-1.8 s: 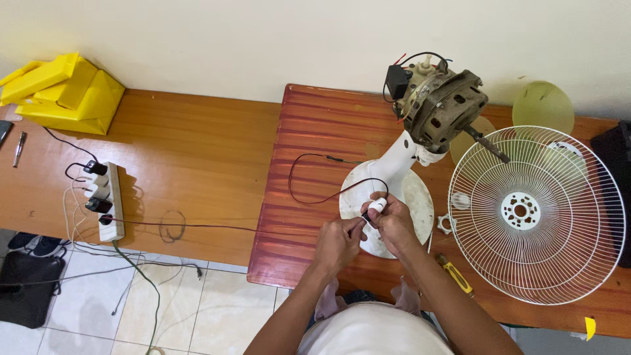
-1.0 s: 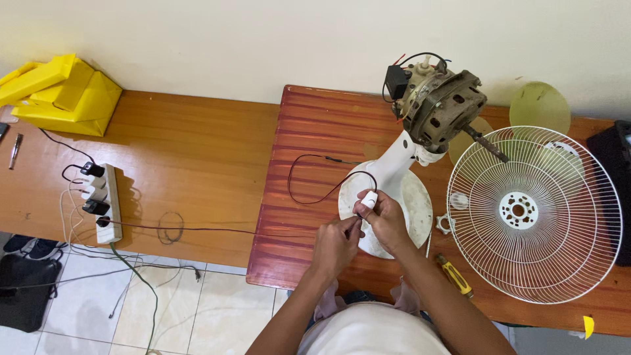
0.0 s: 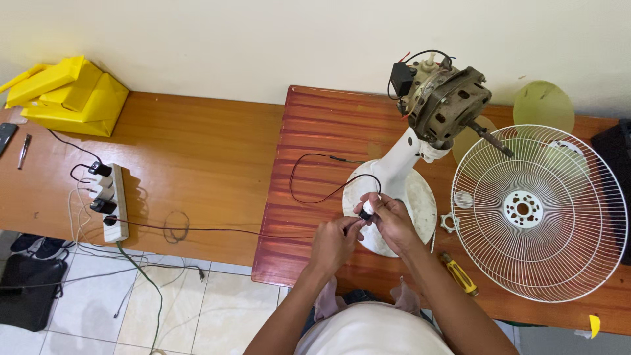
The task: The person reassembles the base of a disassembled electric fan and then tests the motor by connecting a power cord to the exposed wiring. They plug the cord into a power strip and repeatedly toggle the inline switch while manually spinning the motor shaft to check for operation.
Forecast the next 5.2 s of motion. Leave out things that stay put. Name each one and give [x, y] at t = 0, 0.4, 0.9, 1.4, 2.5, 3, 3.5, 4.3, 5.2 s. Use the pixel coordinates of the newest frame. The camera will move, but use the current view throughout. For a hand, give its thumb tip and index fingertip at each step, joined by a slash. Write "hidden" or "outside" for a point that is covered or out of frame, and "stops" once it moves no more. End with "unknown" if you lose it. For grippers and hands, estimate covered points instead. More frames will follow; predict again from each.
white inline switch on red-black cord: [368, 208] [372, 202] [364, 198] [341, 186] [352, 229] [354, 230] [347, 218] [358, 222] [358, 221]
strip of black electrical tape: [365, 215] [356, 210] [344, 203] [332, 195] hidden hidden [340, 209] [352, 214] [354, 214]
left hand: [362, 222]/[363, 221] [363, 223]/[364, 222] [364, 224]/[349, 207] [332, 200]/[335, 182] [342, 204]/[350, 202] [345, 207]/[358, 205] [334, 193]/[346, 190] [349, 198]/[361, 195] [349, 202]/[360, 190]
right hand: [374, 193]/[361, 200] [365, 206]/[361, 197] [356, 204]/[355, 200] [364, 205]/[363, 191] [350, 215]/[339, 221] [348, 215]/[337, 212] [353, 221]/[342, 221] [360, 206]/[348, 206] [362, 210]/[350, 207]

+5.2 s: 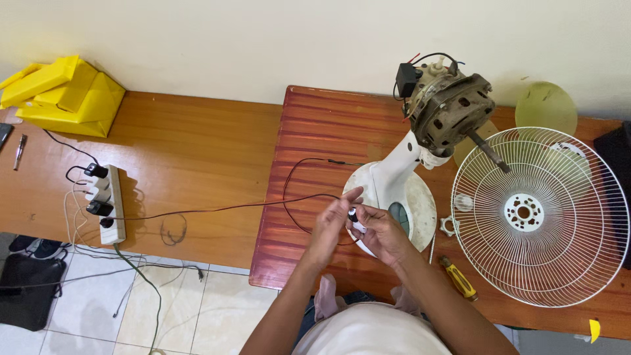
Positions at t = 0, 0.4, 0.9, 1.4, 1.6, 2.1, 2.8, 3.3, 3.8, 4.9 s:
white inline switch on red-black cord: [357, 223] [349, 217] [346, 216] [350, 218] [349, 219] [348, 219] [355, 216] [353, 215] [358, 210] [355, 208]
strip of black electrical tape: [353, 216] [347, 221] [345, 219] [345, 210] [343, 210] [341, 209] [349, 207] [347, 206] [351, 200] [345, 201]
left hand: [348, 204]/[359, 192] [364, 211]/[365, 211] [362, 207]/[360, 209] [350, 218]/[352, 198] [347, 218]/[354, 200] [341, 217]/[350, 199] [343, 223]/[340, 211] [342, 220]/[339, 210] [346, 214]/[343, 206] [345, 215]/[342, 206]
right hand: [361, 212]/[349, 209] [358, 214]/[348, 210] [354, 211]/[343, 207] [357, 213]/[341, 203] [356, 215]/[341, 203] [353, 217]/[339, 200] [357, 217]/[344, 198] [355, 220]/[344, 200] [363, 210]/[349, 195] [356, 219]/[350, 200]

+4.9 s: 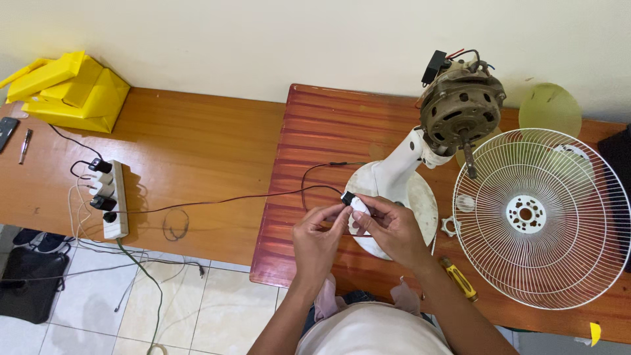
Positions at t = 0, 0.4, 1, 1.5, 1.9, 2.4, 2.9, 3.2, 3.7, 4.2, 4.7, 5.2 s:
white inline switch on red-black cord: [358, 206] [353, 207] [355, 212] [357, 224] [355, 231] [355, 201] [355, 209] [356, 213] [356, 207] [353, 207] [355, 213] [355, 216]
strip of black electrical tape: [348, 198] [343, 200] [346, 207] [347, 218] [341, 229] [342, 209] [339, 219] [340, 223] [347, 220] [347, 220] [353, 225] [346, 225]
left hand: [348, 212]/[345, 203] [344, 212]/[340, 210] [336, 206]/[337, 204] [340, 235]/[343, 235] [336, 216]/[328, 197] [333, 226]/[326, 187] [349, 246]/[327, 215] [347, 246]/[330, 224] [347, 245]/[346, 225] [351, 243]/[348, 226] [355, 246]/[358, 231] [343, 240]/[336, 218]
right hand: [359, 217]/[353, 197] [356, 219]/[349, 199] [360, 216]/[348, 206] [364, 230]/[353, 216] [356, 241]/[345, 222] [355, 214]/[353, 197] [369, 203]/[350, 205] [364, 209]/[350, 204] [361, 204]/[349, 200] [365, 202]/[348, 200] [362, 210]/[352, 205] [356, 221]/[346, 210]

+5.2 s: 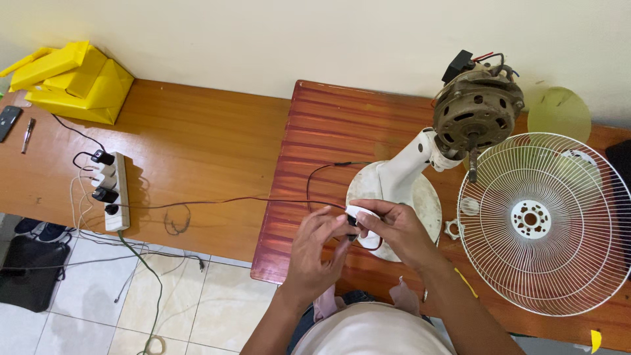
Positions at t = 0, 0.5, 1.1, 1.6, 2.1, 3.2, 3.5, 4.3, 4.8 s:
white inline switch on red-black cord: [362, 214] [368, 213] [367, 213] [361, 218] [356, 213] [360, 227] [360, 226] [361, 233] [359, 255]
strip of black electrical tape: [352, 223] [358, 225] [359, 227] [357, 235] [342, 224] [346, 225] [347, 224] [346, 226] [353, 248]
left hand: [349, 238]/[344, 216] [356, 243]/[354, 226] [357, 245]/[355, 229] [354, 240]/[356, 230] [337, 222]/[323, 205] [339, 218]/[337, 192] [337, 213]/[332, 179] [340, 217]/[327, 192] [347, 239]/[352, 219]
right hand: [361, 219]/[351, 208] [364, 218]/[357, 204] [368, 218]/[359, 205] [360, 223]/[350, 209] [361, 222]/[347, 204] [369, 236]/[351, 210] [370, 238]/[353, 214] [369, 222]/[346, 225] [362, 245]/[350, 246]

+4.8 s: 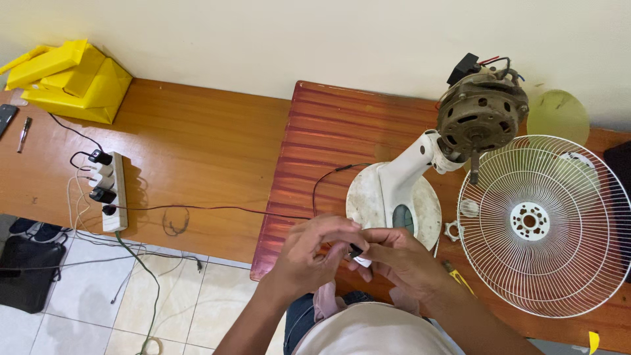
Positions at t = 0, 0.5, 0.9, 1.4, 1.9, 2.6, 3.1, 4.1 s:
white inline switch on red-black cord: [360, 257] [359, 255] [364, 253] [360, 247] [363, 242] [364, 231] [368, 235] [338, 202]
strip of black electrical tape: [354, 250] [352, 243] [356, 240] [348, 237] [334, 232] [358, 246] [347, 266] [338, 222]
left hand: [348, 242]/[353, 221] [347, 231]/[350, 204] [348, 234]/[349, 200] [342, 233]/[335, 200] [336, 232]/[316, 199] [357, 266]/[361, 267] [333, 252]/[325, 222] [329, 214]/[328, 204]
right hand: [362, 247]/[350, 248] [362, 247]/[352, 251] [376, 236]/[357, 243] [370, 244]/[354, 238] [371, 245]/[355, 236] [369, 234]/[359, 225] [361, 239]/[355, 226] [346, 242]/[343, 219]

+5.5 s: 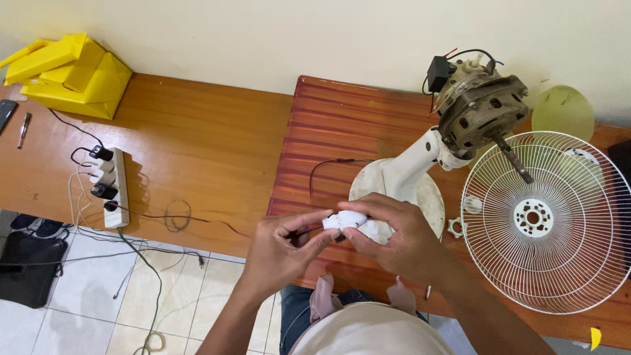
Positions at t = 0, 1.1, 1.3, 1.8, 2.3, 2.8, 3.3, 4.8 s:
white inline switch on red-black cord: [345, 220] [375, 212] [376, 211] [373, 214] [366, 215] [369, 214] [371, 212] [370, 218]
left hand: [332, 236]/[330, 214] [361, 214]/[362, 204] [362, 216]/[362, 204] [364, 220]/[362, 207] [356, 220]/[355, 209] [359, 221]/[357, 207] [361, 220]/[356, 205] [353, 221]/[358, 213]
right hand: [350, 235]/[346, 205] [375, 221]/[374, 204] [377, 223]/[374, 204] [376, 223]/[374, 208] [375, 234]/[367, 208] [373, 228]/[370, 208] [372, 227]/[368, 201] [363, 230]/[362, 210]

